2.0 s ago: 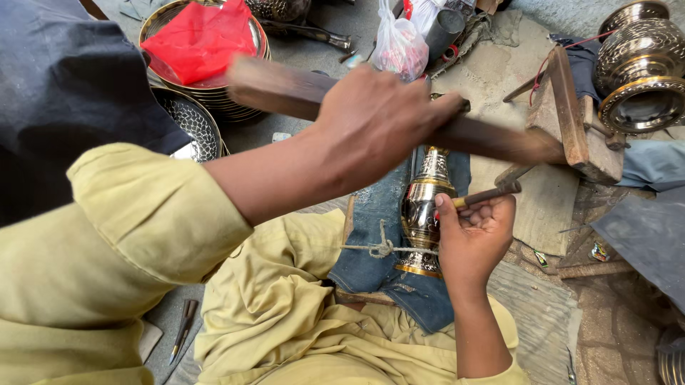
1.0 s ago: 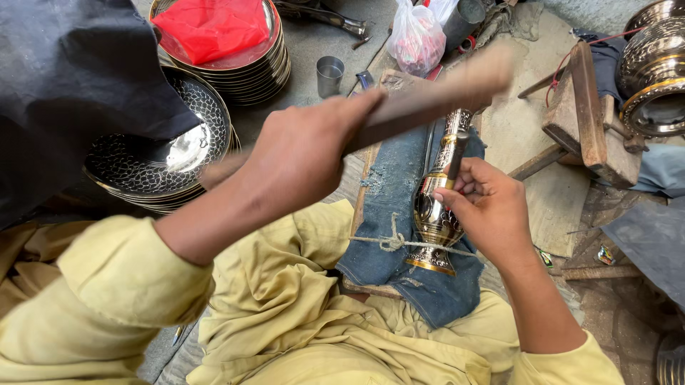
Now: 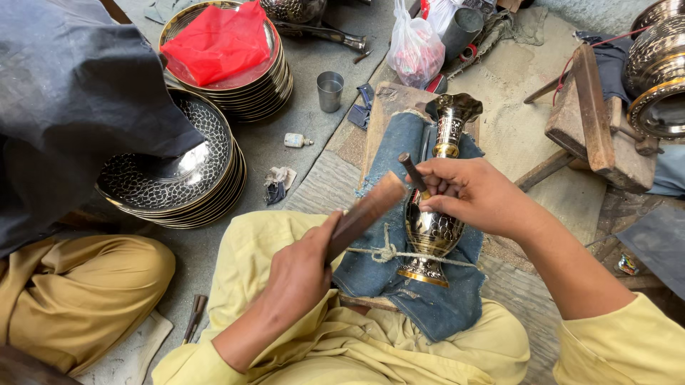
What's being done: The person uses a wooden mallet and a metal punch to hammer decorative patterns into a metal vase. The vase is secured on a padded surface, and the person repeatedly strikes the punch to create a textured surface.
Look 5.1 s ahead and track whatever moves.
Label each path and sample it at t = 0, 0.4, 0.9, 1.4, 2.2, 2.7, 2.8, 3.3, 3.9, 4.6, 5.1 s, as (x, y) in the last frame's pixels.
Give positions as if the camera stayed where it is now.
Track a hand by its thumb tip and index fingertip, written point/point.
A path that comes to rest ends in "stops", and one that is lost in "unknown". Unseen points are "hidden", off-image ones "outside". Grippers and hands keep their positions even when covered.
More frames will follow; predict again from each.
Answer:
flat wooden mallet stick: (332, 238) (304, 214) (329, 159) (350, 122) (431, 98) (413, 95) (350, 113) (350, 131) (330, 232) (321, 176) (370, 113)
metal punch with red tip: (417, 181) (406, 188) (434, 175) (449, 175) (492, 197) (478, 174) (464, 177) (449, 170) (428, 167) (419, 172) (456, 169)
left hand: (319, 259)/(333, 205) (305, 233)/(292, 181) (314, 180)/(340, 119) (334, 158)/(369, 107) (478, 130)/(471, 124) (401, 105)/(435, 85) (375, 118)/(389, 109) (327, 149)/(364, 96) (318, 246)/(335, 192) (303, 201)/(323, 145) (351, 147)/(382, 82)
right hand: (422, 206)/(411, 176) (417, 212)/(400, 178) (429, 202)/(434, 170) (437, 199)/(444, 173) (457, 194)/(490, 191) (447, 192)/(467, 181) (442, 192)/(456, 179) (434, 197)/(440, 178) (428, 196)/(416, 165) (426, 204)/(416, 174) (441, 196)/(447, 171)

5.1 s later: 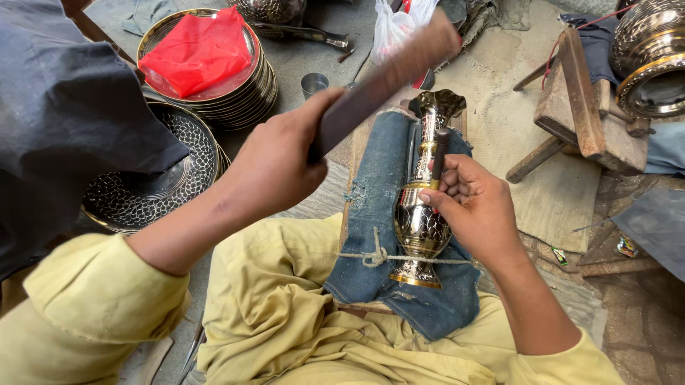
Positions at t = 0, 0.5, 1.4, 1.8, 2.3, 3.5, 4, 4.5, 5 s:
flat wooden mallet stick: (337, 120) (345, 123) (486, 90) (449, 76) (332, 94) (325, 227) (296, 179) (332, 123) (340, 107)
metal punch with red tip: (438, 167) (451, 170) (490, 185) (481, 173) (455, 159) (414, 168) (404, 186) (435, 178) (452, 172)
left hand: (322, 155)/(346, 86) (330, 135)/(369, 104) (487, 92)/(500, 83) (448, 91)/(468, 79) (356, 91)/(379, 80) (314, 252)/(331, 196) (293, 204)/(296, 149) (315, 154)/(348, 106) (348, 111)/(387, 93)
right hand: (424, 195)/(428, 169) (428, 196)/(439, 172) (446, 186)/(476, 182) (445, 186)/(466, 178) (434, 186)/(443, 168) (421, 199)/(404, 172) (416, 213)/(401, 189) (424, 202)/(427, 179) (430, 198)/(439, 175)

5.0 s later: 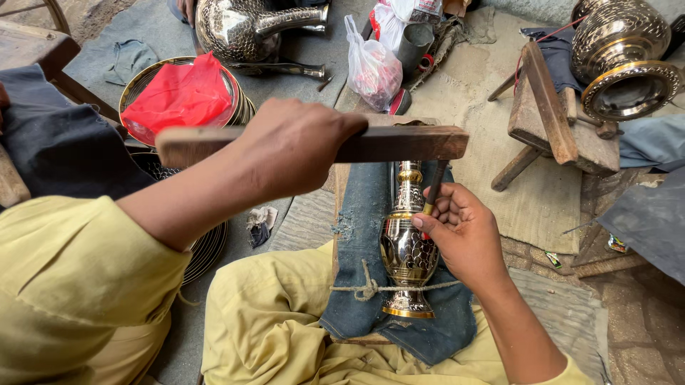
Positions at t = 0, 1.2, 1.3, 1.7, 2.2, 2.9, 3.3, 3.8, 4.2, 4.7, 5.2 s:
flat wooden mallet stick: (316, 144) (432, 100) (477, 121) (465, 96) (332, 110) (322, 155) (296, 228) (299, 227) (308, 172) (348, 153) (396, 147)
metal punch with red tip: (433, 190) (472, 214) (468, 209) (470, 206) (447, 195) (421, 214) (431, 196) (426, 203) (429, 216) (446, 207) (466, 212)
left hand: (324, 147)/(360, 125) (479, 133)/(483, 136) (483, 127)/(493, 123) (445, 104)/(469, 88) (384, 111)/(400, 106) (327, 150)/(348, 128) (296, 243)/(308, 193) (295, 248)/(319, 204) (315, 206)/(325, 161) (337, 167)/(360, 142) (388, 148)/(407, 135)
right hand: (415, 218)/(421, 194) (432, 215)/(457, 213) (431, 214)/(454, 212) (434, 213)/(459, 207) (420, 215)/(437, 199) (424, 230)/(422, 207) (429, 224)/(422, 190) (423, 239)/(411, 211) (430, 242)/(420, 208) (432, 232)/(436, 207) (443, 233)/(455, 210)

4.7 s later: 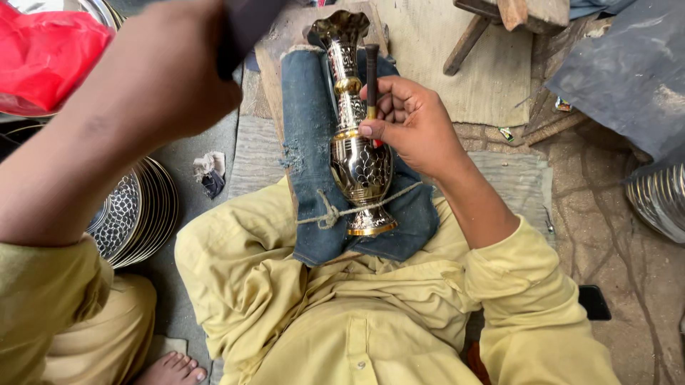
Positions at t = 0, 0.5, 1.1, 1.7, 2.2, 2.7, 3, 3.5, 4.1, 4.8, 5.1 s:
flat wooden mallet stick: (225, 48) (280, 24) outside outside outside (202, 61) (210, 183) (205, 63) outside outside outside
metal punch with red tip: (371, 94) (393, 94) (411, 82) (428, 85) (420, 82) (381, 78) (364, 84) (368, 82) (389, 81) (416, 83) (420, 84)
left hand: (217, 71)/(235, 28) (268, 28)/(292, 4) outside outside outside (215, 68)/(239, 45) (206, 176)/(229, 123) (209, 83)/(224, 18) outside outside outside
right hand: (362, 127)/(361, 96) (372, 125)/(381, 94) (380, 106)/(399, 84) (392, 94)/(417, 82) (385, 103)/(407, 88) (367, 113)/(364, 80) (364, 126)/(348, 87) (362, 121)/(357, 95) (369, 115)/(374, 87) (385, 105)/(403, 87) (393, 100)/(413, 87)

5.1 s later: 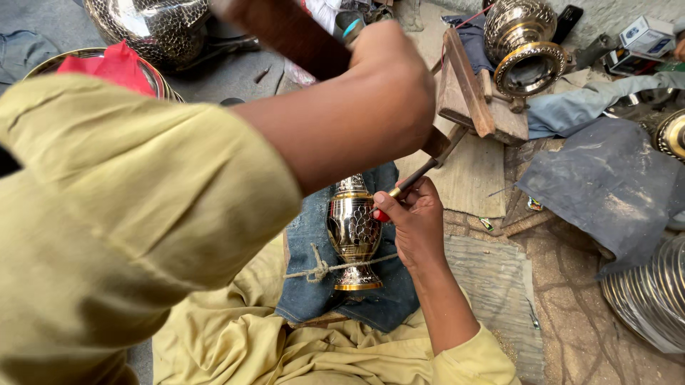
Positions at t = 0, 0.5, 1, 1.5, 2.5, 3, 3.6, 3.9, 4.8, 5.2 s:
flat wooden mallet stick: (342, 66) (319, 226) (293, 178) (303, 125) (268, 285) (225, 287) (221, 207) (231, 163) (316, 130) (276, 132)
metal punch with red tip: (407, 185) (405, 163) (397, 174) (402, 186) (346, 176) (319, 196) (333, 181) (357, 175) (412, 190) (408, 181)
left hand: (388, 126)/(388, 112) (340, 241)/(328, 207) (318, 216)/(306, 170) (327, 126)/(344, 97) (273, 304)/(273, 234) (255, 296)/(226, 252) (217, 231)/(223, 167) (240, 181)/(255, 125) (356, 153)/(368, 122) (351, 160)/(365, 113)
right hand: (384, 194)/(401, 186) (385, 162)/(398, 157) (374, 193)/(391, 167) (372, 196)/(397, 184) (348, 206)/(335, 177) (337, 218)/(306, 198) (340, 210)/(328, 178) (351, 202)/(349, 173) (376, 198)/(400, 187) (376, 198)/(400, 183)

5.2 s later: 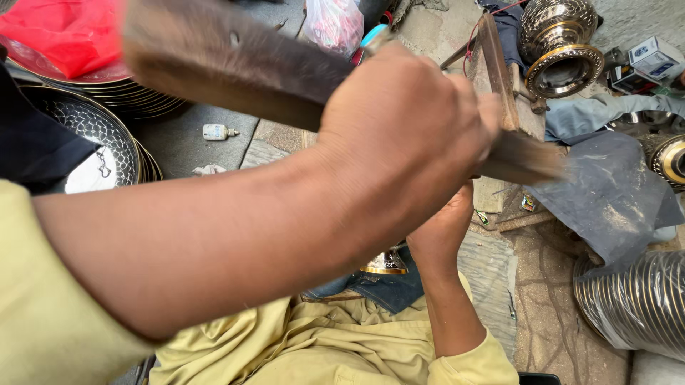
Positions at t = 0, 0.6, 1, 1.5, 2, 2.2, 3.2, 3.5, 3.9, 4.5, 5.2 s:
flat wooden mallet stick: (348, 102) (285, 209) (281, 243) (225, 217) (258, 244) (248, 258) (224, 231) (230, 186) (263, 113) (383, 61) (266, 206)
metal punch with red tip: (437, 171) (433, 157) (355, 162) (351, 163) (354, 185) (359, 198) (343, 168) (350, 153) (378, 148) (418, 157) (383, 154)
left hand: (426, 146)/(454, 99) (275, 232)/(296, 169) (275, 277)/(279, 202) (240, 243)/(226, 182) (266, 261)/(233, 215) (254, 272)/(229, 224) (241, 232)/(213, 183) (234, 211)/(231, 146) (260, 145)/(286, 72) (409, 87)/(412, 79) (258, 226)/(284, 159)
right hand: (402, 184)/(430, 172) (409, 170)/(421, 146) (365, 189)/(346, 155) (362, 193)/(348, 165) (374, 201)/(357, 185) (382, 206)/(361, 194) (362, 189)/(341, 166) (362, 184)/(350, 154) (370, 172)/(370, 145) (388, 168)/(409, 160) (375, 181)/(372, 151)

